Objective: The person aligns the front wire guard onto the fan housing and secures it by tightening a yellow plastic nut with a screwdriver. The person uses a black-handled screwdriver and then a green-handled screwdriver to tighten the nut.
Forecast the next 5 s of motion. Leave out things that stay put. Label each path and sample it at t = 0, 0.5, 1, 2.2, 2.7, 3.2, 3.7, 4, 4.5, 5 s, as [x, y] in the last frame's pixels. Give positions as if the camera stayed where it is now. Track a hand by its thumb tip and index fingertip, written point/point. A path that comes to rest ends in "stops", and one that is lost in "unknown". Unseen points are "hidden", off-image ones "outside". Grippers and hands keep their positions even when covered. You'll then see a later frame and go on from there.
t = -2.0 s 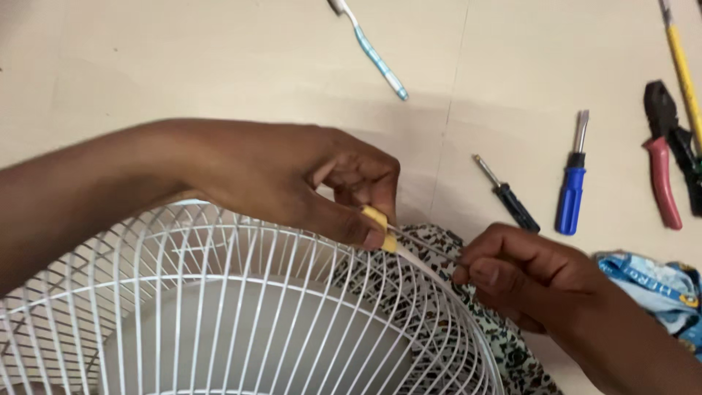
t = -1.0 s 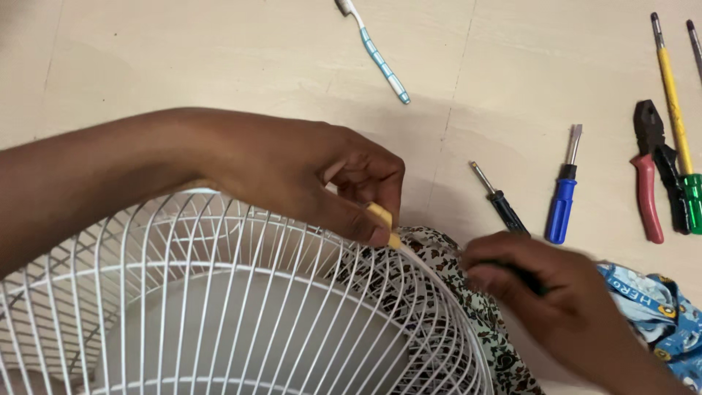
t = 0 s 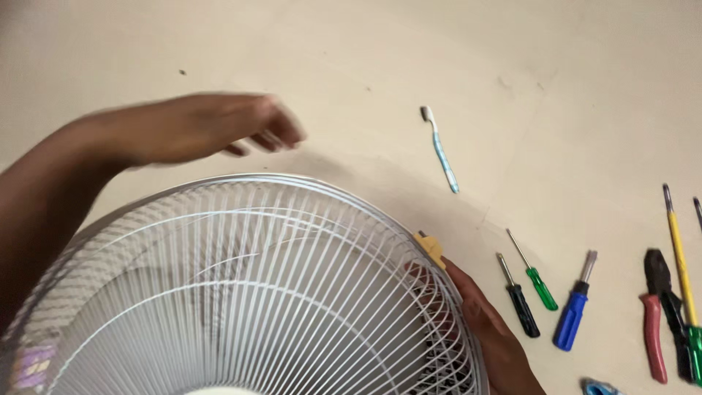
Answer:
white fan with wire guard: [247, 302] [242, 332] [277, 288] [307, 257] [333, 252] [332, 243] [324, 245] [323, 245] [335, 249] [352, 245]
small green-handled screwdriver: [532, 272] [532, 272] [532, 272] [532, 272] [532, 272] [532, 272] [532, 272] [532, 272] [532, 272] [551, 257]
left hand: [266, 107]/[288, 137] [319, 210]/[332, 164] [413, 229]/[420, 232] [406, 220]/[400, 240] [376, 242]/[375, 234] [395, 245]/[387, 235] [410, 232]/[391, 239] [431, 231]/[427, 245] [413, 238]/[407, 255] [412, 240]/[395, 258]
right hand: [474, 279]/[439, 267] [460, 290]/[435, 262] [450, 301]/[443, 268] [439, 272]/[422, 255] [438, 280]/[415, 266] [447, 269]/[426, 244] [435, 278]/[417, 250] [436, 271]/[432, 236] [512, 284]/[537, 268] [550, 260]/[551, 254]

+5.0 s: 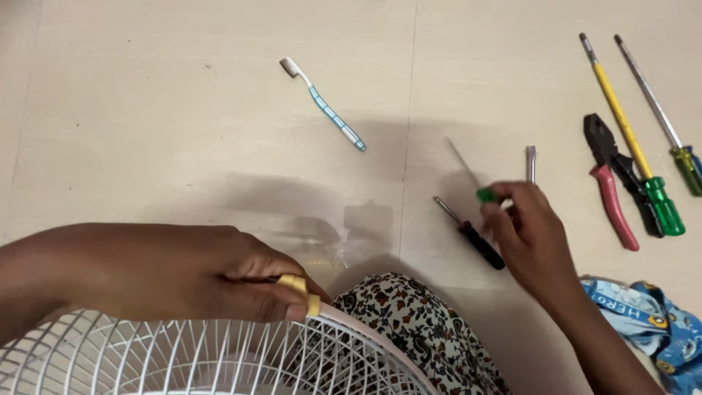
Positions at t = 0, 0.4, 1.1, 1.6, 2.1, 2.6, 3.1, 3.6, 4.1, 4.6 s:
white fan with wire guard: [208, 360] [210, 357] [173, 393] outside outside outside [150, 382] [152, 381] [149, 390] outside
small green-handled screwdriver: [485, 193] [447, 294] [462, 394] outside [465, 381] [487, 364] [420, 289] [401, 299] [379, 264] [387, 268]
left hand: [291, 310]/[293, 320] [306, 295]/[308, 312] [293, 278]/[288, 270] [277, 314]/[265, 269] [260, 333]/[269, 284] [261, 332]/[276, 315] [274, 322]/[282, 320] [275, 310]/[286, 316] [282, 288]/[282, 257] [222, 312]/[229, 306]
right hand: [481, 214]/[481, 203] [402, 324]/[426, 327] [405, 373]/[429, 377] outside outside [441, 378]/[448, 363] [374, 344]/[405, 316] [421, 296]/[406, 295] [333, 308]/[363, 300] [326, 313]/[361, 300]

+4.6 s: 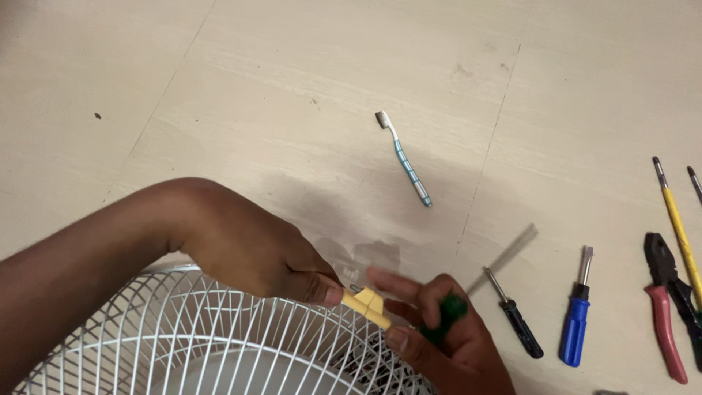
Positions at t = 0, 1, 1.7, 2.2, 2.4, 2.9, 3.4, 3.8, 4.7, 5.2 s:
white fan with wire guard: [225, 346] outside outside outside outside outside outside outside outside outside
small green-handled screwdriver: [458, 301] [380, 249] [352, 213] [362, 214] [358, 217] [335, 231] [351, 245] [353, 242] [363, 243] [365, 250]
left hand: [328, 293]/[312, 294] [312, 303]/[304, 312] [306, 324]/[288, 325] [291, 321]/[253, 330] [291, 290]/[264, 288] outside [190, 345]/[175, 308] [228, 287]/[203, 290] [229, 312]/[205, 311] outside/[233, 340]
right hand: [397, 324]/[428, 322] [355, 308]/[393, 288] [364, 289]/[367, 255] [365, 282]/[373, 257] [354, 282]/[356, 262] [314, 282]/[347, 260] [330, 300]/[360, 270] [327, 297]/[363, 267] [335, 295]/[372, 271] [331, 305]/[374, 277]

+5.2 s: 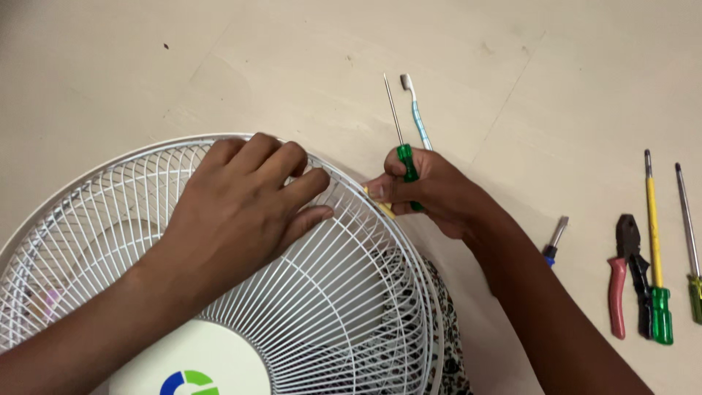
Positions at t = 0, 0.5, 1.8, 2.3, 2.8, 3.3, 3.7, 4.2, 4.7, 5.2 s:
white fan with wire guard: [219, 280] [223, 294] [227, 261] [230, 261] [242, 254] [286, 240] [302, 236] stops
small green-handled screwdriver: [404, 149] [404, 149] [419, 161] [427, 180] [436, 181] [448, 235] [440, 242] [456, 227] [451, 238] [453, 229]
left hand: [327, 214]/[310, 177] [326, 204]/[296, 181] [331, 188]/[303, 172] [341, 176]/[319, 163] [397, 199]/[392, 188] [391, 195]/[384, 188] [388, 194]/[382, 187] [389, 196]/[382, 190] stops
right hand: [372, 186]/[406, 174] [370, 190]/[405, 174] [384, 207]/[412, 187] [386, 207]/[415, 202] [398, 200]/[413, 200] [456, 246]/[435, 244] [441, 250]/[428, 241] [453, 236]/[459, 231] [446, 249]/[455, 228] [449, 236]/[450, 239]

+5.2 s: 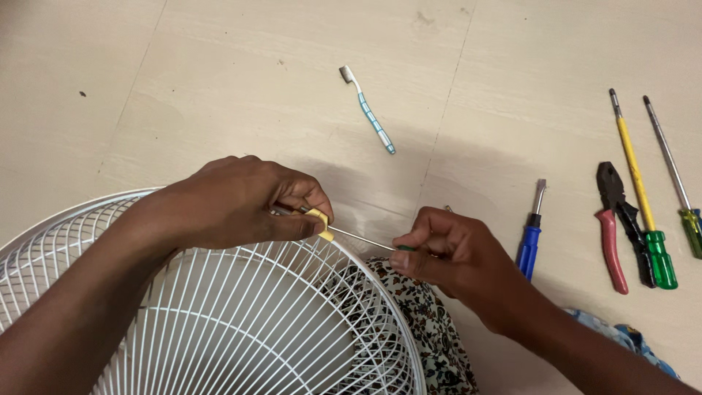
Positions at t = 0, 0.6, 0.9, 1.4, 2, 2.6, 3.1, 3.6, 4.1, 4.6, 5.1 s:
white fan with wire guard: [219, 307] [223, 305] [227, 301] [265, 287] [261, 277] [236, 281] [233, 284] [261, 270] [269, 272] stops
small green-handled screwdriver: [399, 249] [406, 247] [400, 242] [480, 210] [485, 217] [434, 341] [451, 347] [432, 344] [381, 306] [382, 283] [395, 281]
left hand: [312, 235]/[311, 228] [319, 239]/[318, 231] [312, 237]/[314, 228] [307, 239]/[301, 234] [302, 239]/[300, 241] [317, 233]/[318, 236] [315, 248]/[314, 238] [311, 253]/[303, 247] [315, 255]/[306, 249] [311, 253]/[300, 257] [313, 256]/[310, 248]
right hand: [394, 259]/[399, 259] [388, 259]/[407, 245] [394, 249]/[407, 252] [480, 222]/[486, 206] [484, 229]/[477, 223] [405, 344]/[420, 339] [417, 358]/[433, 355] [409, 321]/[410, 319] [375, 312]/[377, 302] [381, 295]/[382, 289] [386, 289]/[389, 289]

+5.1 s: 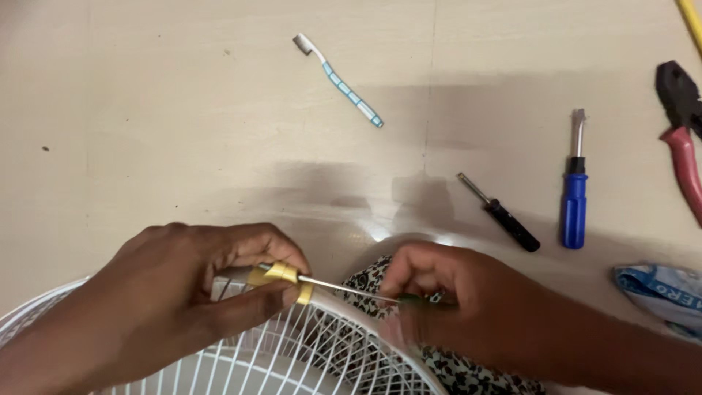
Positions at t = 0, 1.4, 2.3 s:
white fan with wire guard: [236, 353] outside outside
small green-handled screwdriver: [404, 302] [396, 297] [475, 132]
left hand: [287, 308]/[287, 291] [280, 308]/[280, 290] [281, 324]/[277, 298]
right hand: [391, 323]/[398, 313] [399, 309]/[412, 313] [470, 139]/[490, 106]

